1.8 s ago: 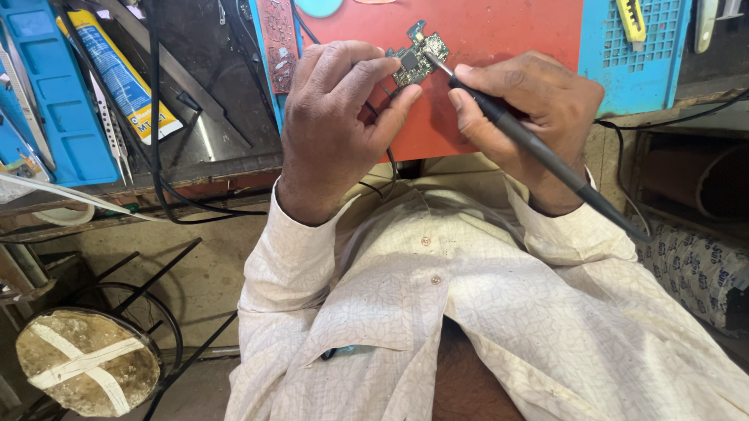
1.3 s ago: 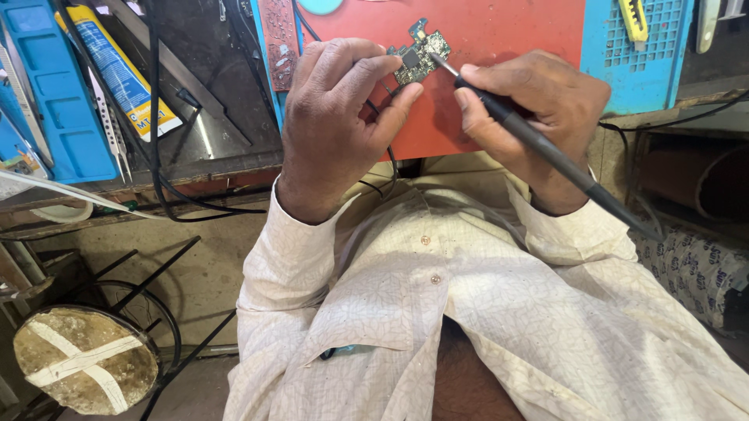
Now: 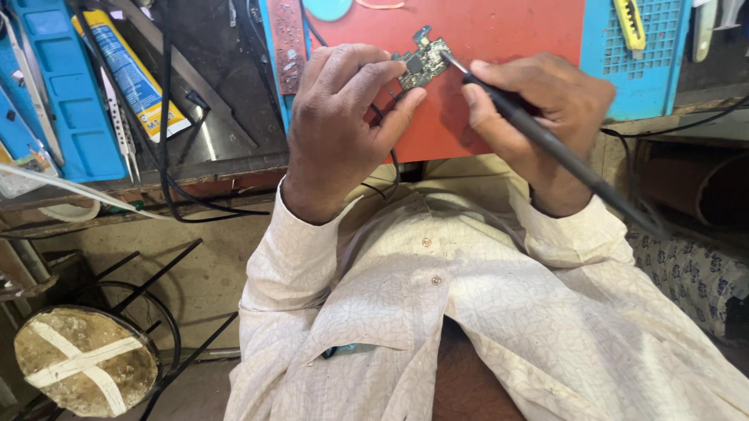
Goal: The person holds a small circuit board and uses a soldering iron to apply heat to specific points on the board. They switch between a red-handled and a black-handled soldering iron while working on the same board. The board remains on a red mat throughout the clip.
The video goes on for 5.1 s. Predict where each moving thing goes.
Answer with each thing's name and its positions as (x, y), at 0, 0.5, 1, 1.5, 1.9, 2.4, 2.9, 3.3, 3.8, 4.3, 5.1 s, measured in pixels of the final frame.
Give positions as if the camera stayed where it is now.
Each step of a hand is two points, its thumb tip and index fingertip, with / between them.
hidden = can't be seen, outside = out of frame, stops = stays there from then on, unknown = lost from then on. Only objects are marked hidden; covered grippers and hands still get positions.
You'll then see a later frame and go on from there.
small green circuit board: (423, 62) (425, 64) (427, 66) (425, 65) (423, 65) (415, 68) (414, 66) (412, 65) (410, 65) stops
black-handled soldering iron: (548, 143) (552, 150) (542, 154) (543, 151) (553, 149) (581, 104) (576, 112) (580, 109) (575, 109) (566, 112) (563, 108)
left hand: (417, 97)/(397, 70) (418, 97)/(400, 72) (418, 98)/(400, 74) (417, 98)/(399, 73) (417, 97)/(396, 70) (390, 91)/(392, 59) (384, 75)/(393, 38) (383, 77)/(387, 40) (379, 76)/(385, 36) stops

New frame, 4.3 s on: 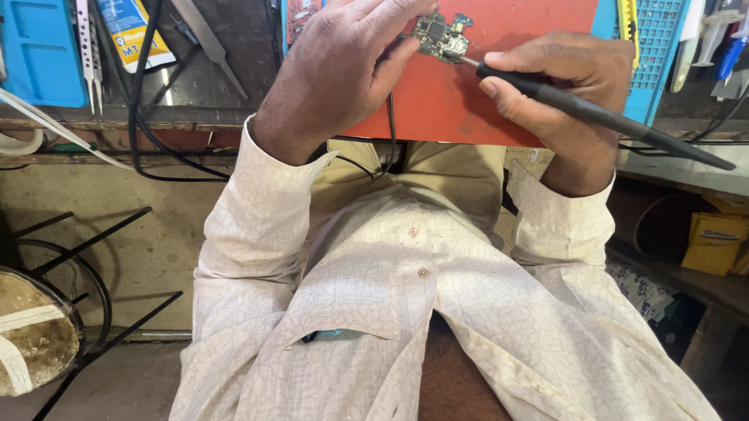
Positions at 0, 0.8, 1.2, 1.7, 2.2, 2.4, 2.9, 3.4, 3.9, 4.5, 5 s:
black-handled soldering iron: (589, 111) (586, 108) (588, 106) (583, 107) (593, 106) (593, 106) (590, 105) (594, 107) (602, 107) (608, 109) (608, 111)
right hand: (491, 81)/(500, 58) (490, 79)/(498, 58) (490, 81)/(495, 59) (485, 79)/(495, 58) (490, 79)/(498, 54) (489, 79)/(495, 57) (489, 80)/(494, 59) (495, 83)/(502, 59) (501, 82)/(506, 57) stops

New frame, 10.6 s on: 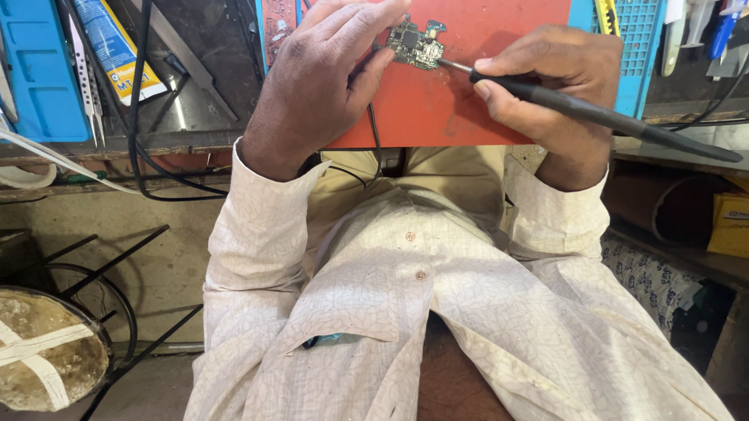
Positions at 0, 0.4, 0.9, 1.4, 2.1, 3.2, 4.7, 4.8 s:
black-handled soldering iron: (585, 110) (584, 110) (578, 113) (576, 112) (572, 108) (581, 90) (575, 80) (580, 81)
right hand: (485, 88)/(488, 67) (482, 86)/(487, 67) (477, 90)/(479, 68) (477, 90)/(478, 68) (477, 91)/(478, 70) (472, 82)/(474, 58) (472, 76)/(472, 60) (474, 74)/(478, 61)

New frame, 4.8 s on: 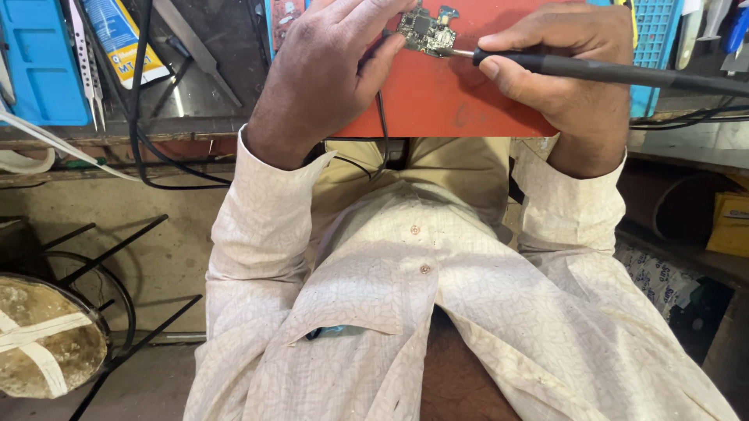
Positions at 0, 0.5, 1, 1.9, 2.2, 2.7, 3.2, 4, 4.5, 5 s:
black-handled soldering iron: (597, 70) (595, 73) (589, 79) (591, 79) (590, 85) (596, 82) (591, 82) (590, 76) (593, 61) (593, 40)
right hand: (486, 61)/(491, 48) (489, 62)/(493, 45) (480, 68)/(484, 51) (483, 63)/(488, 46) (486, 65)/(490, 48) (490, 58)/(495, 39) (488, 59)/(490, 38) (487, 60)/(487, 37) (483, 49)/(489, 29) (488, 41)/(493, 23)

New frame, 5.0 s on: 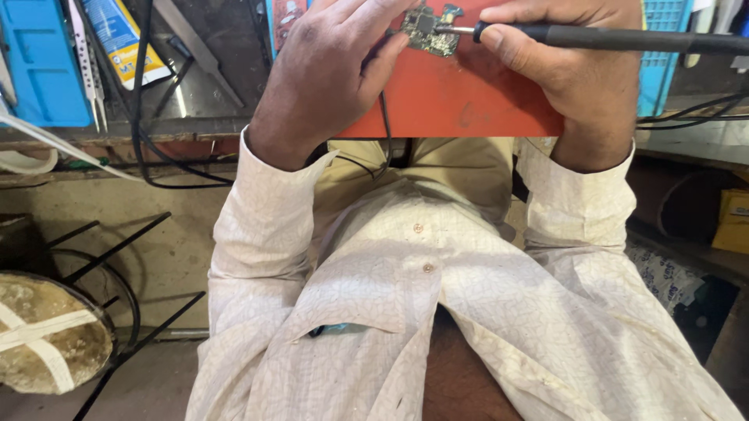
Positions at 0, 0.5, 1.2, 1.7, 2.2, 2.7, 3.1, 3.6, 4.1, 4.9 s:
black-handled soldering iron: (599, 37) (605, 49) (603, 64) (602, 67) (603, 76) (612, 86) (616, 83) (620, 83) (612, 82) (610, 82)
right hand: (491, 39)/(497, 21) (498, 41)/(504, 23) (496, 51)/(502, 34) (494, 51)/(502, 31) (498, 50)/(501, 36) (501, 63)/(505, 43) (503, 62)/(507, 41) (502, 55)/(506, 40) (498, 59)/(504, 42) (501, 57)/(508, 37)

